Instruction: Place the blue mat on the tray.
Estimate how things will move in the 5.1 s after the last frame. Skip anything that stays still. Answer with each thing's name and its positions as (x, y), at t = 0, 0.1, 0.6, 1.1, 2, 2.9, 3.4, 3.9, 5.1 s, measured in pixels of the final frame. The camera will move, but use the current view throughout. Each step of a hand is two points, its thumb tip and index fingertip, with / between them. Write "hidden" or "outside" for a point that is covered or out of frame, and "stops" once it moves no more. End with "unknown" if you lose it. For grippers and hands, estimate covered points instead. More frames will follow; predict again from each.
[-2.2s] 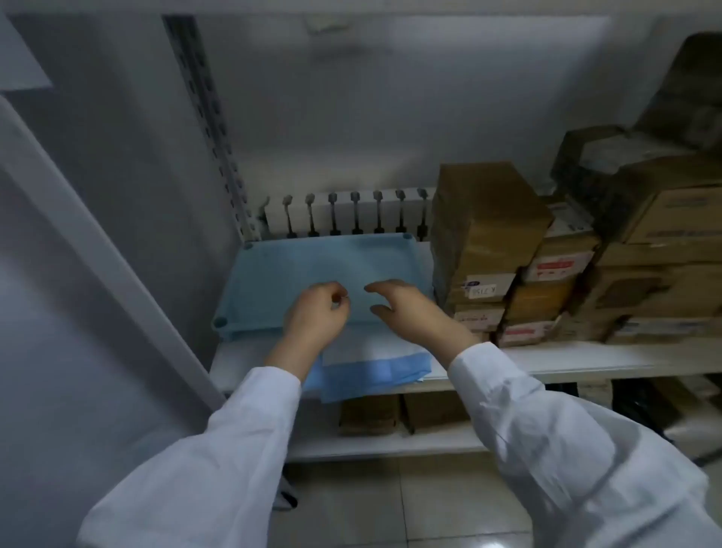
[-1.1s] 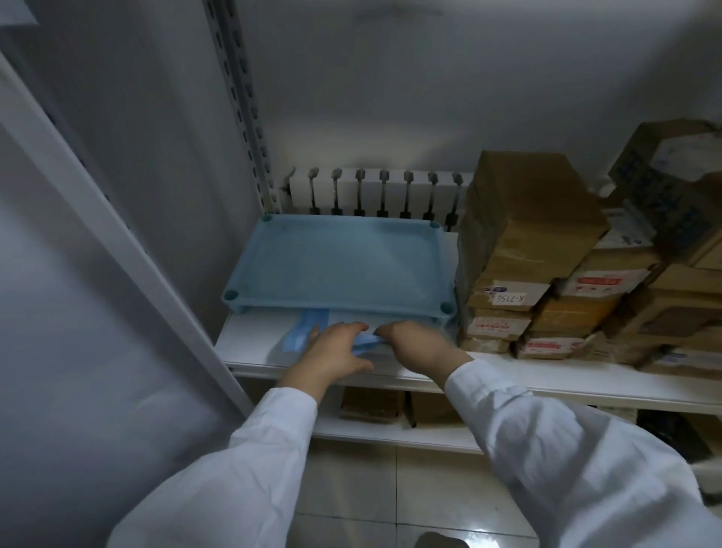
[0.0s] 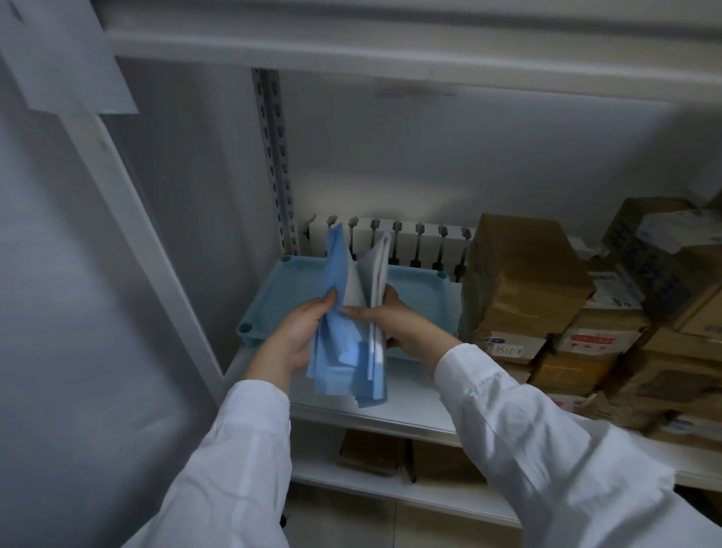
blue and white mat: (352, 322) (351, 318) (348, 306) (367, 288) (354, 291) (392, 245) (391, 232) (386, 242) (373, 297)
light blue plastic tray: (310, 292) (310, 292) (310, 292) (310, 292) (310, 292) (310, 292) (346, 304) (342, 333) (328, 334)
left hand: (336, 290)/(351, 300) (326, 288)/(340, 296) (286, 300)/(285, 305) (366, 289)/(362, 270) (295, 276)/(308, 283) (344, 301)/(352, 299) (353, 354)/(361, 340) (356, 388)/(357, 375) (345, 264)/(353, 255)
right hand: (338, 306)/(363, 289) (366, 299)/(371, 291) (410, 272)/(415, 274) (372, 251)/(371, 261) (430, 245)/(425, 217) (409, 210)/(404, 208) (411, 204)/(408, 205) (402, 212)/(400, 211) (352, 262)/(360, 249)

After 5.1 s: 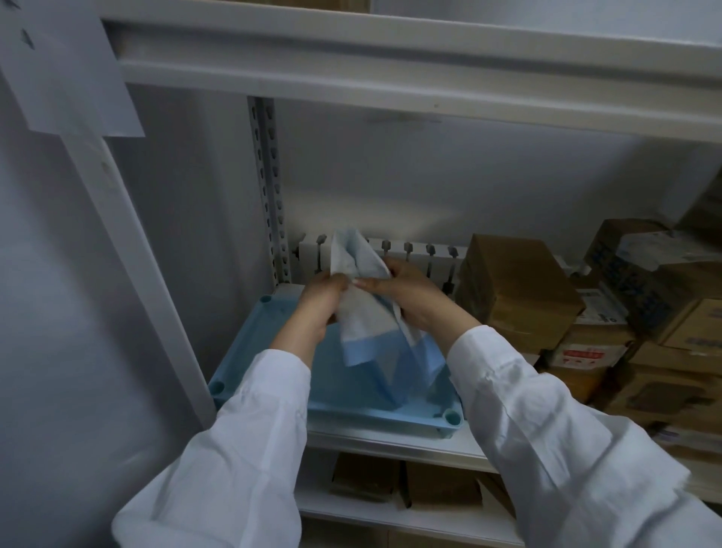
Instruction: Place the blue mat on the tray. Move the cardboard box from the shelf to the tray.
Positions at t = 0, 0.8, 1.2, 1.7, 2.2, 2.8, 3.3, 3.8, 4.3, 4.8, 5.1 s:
blue and white mat: (372, 316) (354, 237) (351, 308) (343, 328) (339, 331) (333, 347) (334, 349) (326, 353) stops
plain brown cardboard box: (519, 290) (519, 290) (519, 290) (519, 290) (519, 290) (519, 290) (519, 290) (519, 290) (516, 292) (509, 281) (473, 285)
left hand: (342, 283)/(349, 275) (303, 271)/(325, 257) (293, 327)/(314, 321) (282, 361)/(283, 356) (297, 370)/(317, 362) (306, 392)/(321, 374) (342, 390)/(333, 392) (400, 314)/(410, 326) (478, 271)/(467, 289) (476, 264)/(477, 275) (430, 275)/(435, 282)
right hand: (350, 282)/(356, 269) (412, 262)/(394, 226) (403, 317)/(390, 308) (402, 365)/(381, 359) (397, 365)/(395, 370) (371, 399)/(384, 389) (371, 387)/(383, 393) (409, 287)/(402, 290) (517, 252)/(551, 234) (537, 233)/(522, 246) (524, 259)/(515, 264)

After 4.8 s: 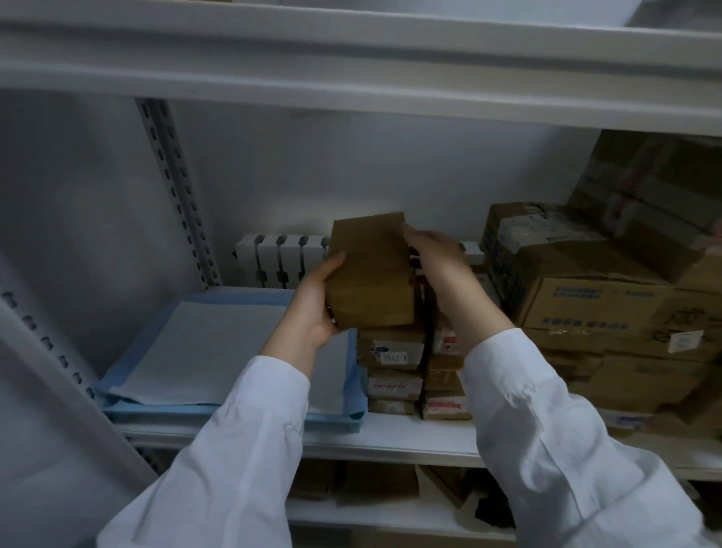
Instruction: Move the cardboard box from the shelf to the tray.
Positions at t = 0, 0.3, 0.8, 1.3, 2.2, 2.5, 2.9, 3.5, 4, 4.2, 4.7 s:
plain brown cardboard box: (371, 271) (336, 277) (297, 283) (271, 281) (189, 315) (188, 323) (189, 348) stops
cardboard box with blue-white label: (391, 350) (391, 350) (383, 319) (379, 310) (263, 280) (246, 282) (217, 286) (190, 292) (191, 292) (188, 292) (181, 293)
left hand: (348, 256)/(356, 267) (305, 270)/(320, 276) (268, 279)/(283, 289) (253, 279)/(261, 283) (169, 304)/(186, 312) (166, 312)/(180, 321) (148, 317)/(136, 334) (143, 278)/(158, 287) (146, 283)/(152, 290) (157, 278)/(128, 276) (242, 278)/(199, 257)
right hand: (402, 221)/(403, 235) (401, 249)/(403, 254) (343, 303)/(383, 269) (347, 296)/(386, 262) (240, 256)/(286, 262) (224, 258)/(266, 264) (193, 258)/(244, 261) (179, 284)/(205, 279) (181, 278)/(203, 277) (191, 272)/(222, 275) (270, 284)/(276, 293)

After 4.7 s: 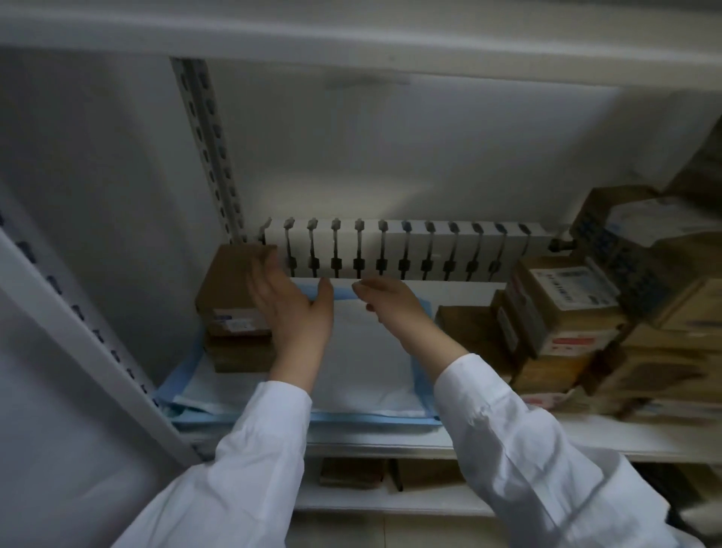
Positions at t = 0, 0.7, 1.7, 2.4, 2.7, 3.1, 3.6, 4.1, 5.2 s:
cardboard box with red tape and pen marks: (472, 333) (475, 341) (449, 309) (398, 305) (399, 309) (397, 311) (394, 313) (384, 314) (420, 345)
small flat cardboard box: (471, 401) (471, 401) (471, 401) (464, 357) (461, 355) (462, 355) (465, 353) (460, 361) (472, 403)
left hand: (322, 277)/(272, 254) (443, 348)/(447, 357) (420, 326)/(428, 324) (384, 304)/(395, 303) (385, 309)/(396, 309) (384, 311)/(395, 312) (382, 311)/(392, 312) (372, 313)/(381, 314) (413, 341)/(418, 351)
right hand: (355, 284)/(353, 291) (453, 336)/(459, 314) (437, 317)/(471, 294) (446, 387)/(446, 351) (456, 390)/(448, 350) (464, 386)/(445, 341) (457, 389)/(441, 358) (446, 399)/(453, 351) (483, 443)/(464, 379)

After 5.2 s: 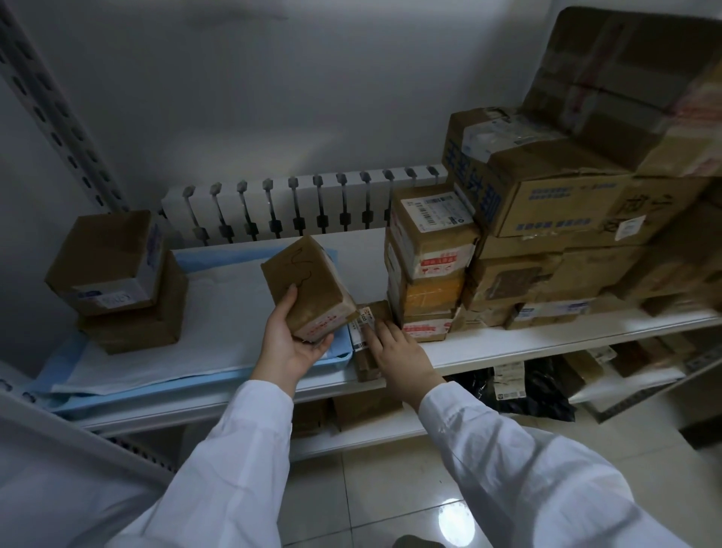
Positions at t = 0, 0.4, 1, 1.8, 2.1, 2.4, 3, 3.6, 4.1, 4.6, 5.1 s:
cardboard box with red tape and pen marks: (308, 289) (293, 293) (270, 286) (85, 201) (60, 213) (72, 234) (80, 239) (73, 246) (84, 231) stops
small flat cardboard box: (370, 337) (372, 330) (345, 276) (168, 174) (125, 161) (64, 152) (59, 168) (51, 174) (60, 170) stops
cardboard box with shipping label and red tape: (433, 230) (433, 230) (433, 230) (433, 230) (433, 230) (433, 230) (433, 230) (433, 230) (433, 230) (433, 230) (417, 227)
left hand: (300, 287)/(313, 297) (289, 289)/(296, 295) (262, 287)/(267, 287) (36, 194)/(80, 211) outside/(55, 218) outside/(48, 215) outside/(49, 201) outside/(22, 204) outside (243, 191)/(252, 190) (381, 235)/(390, 246)
right hand: (385, 370)/(363, 317) (377, 354)/(368, 306) (341, 308)/(354, 263) (174, 212)/(158, 160) (125, 204)/(116, 146) (70, 200)/(41, 143) (69, 206)/(46, 151) (56, 221)/(35, 140) (72, 198)/(92, 132) (258, 197)/(265, 189) (395, 231)/(422, 201)

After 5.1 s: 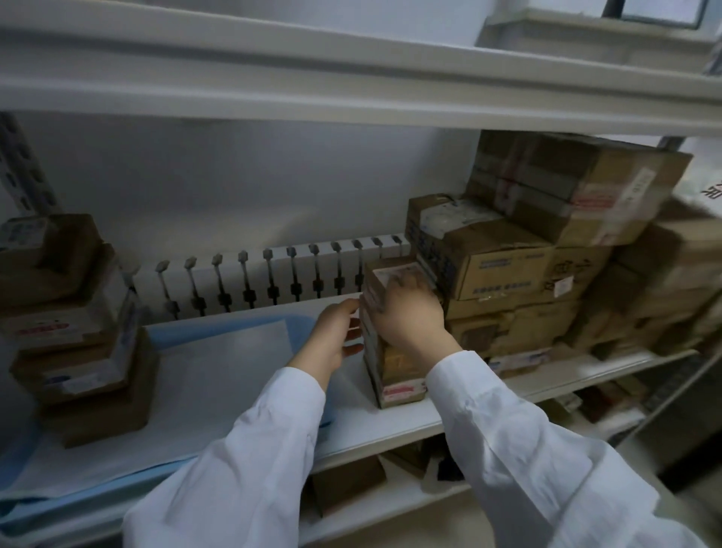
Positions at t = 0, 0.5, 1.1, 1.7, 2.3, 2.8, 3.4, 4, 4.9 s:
cardboard box with shipping label and red tape: (389, 294) (390, 294) (340, 306) (331, 320) (323, 319) (261, 301) (185, 317) (141, 286) (145, 288)
orange-taped cardboard box: (393, 359) (393, 359) (393, 359) (390, 328) (382, 315) (339, 302) (250, 354) (194, 369) (169, 390)
left hand: (358, 303)/(367, 313) (359, 285)/(383, 306) (323, 297)/(340, 299) (311, 315)/(338, 315) (300, 324)/(319, 320) (236, 322)/(269, 309) (143, 340)/(185, 327) (85, 302)/(141, 292) (87, 300)/(145, 297)
right hand: (370, 298)/(391, 271) (371, 297)/(371, 276) (389, 320)/(391, 297) (359, 336)/(386, 312) (361, 335)/(392, 285) (356, 289)/(352, 296) (257, 330)/(270, 343) (189, 350)/(205, 356) (164, 378)/(184, 351)

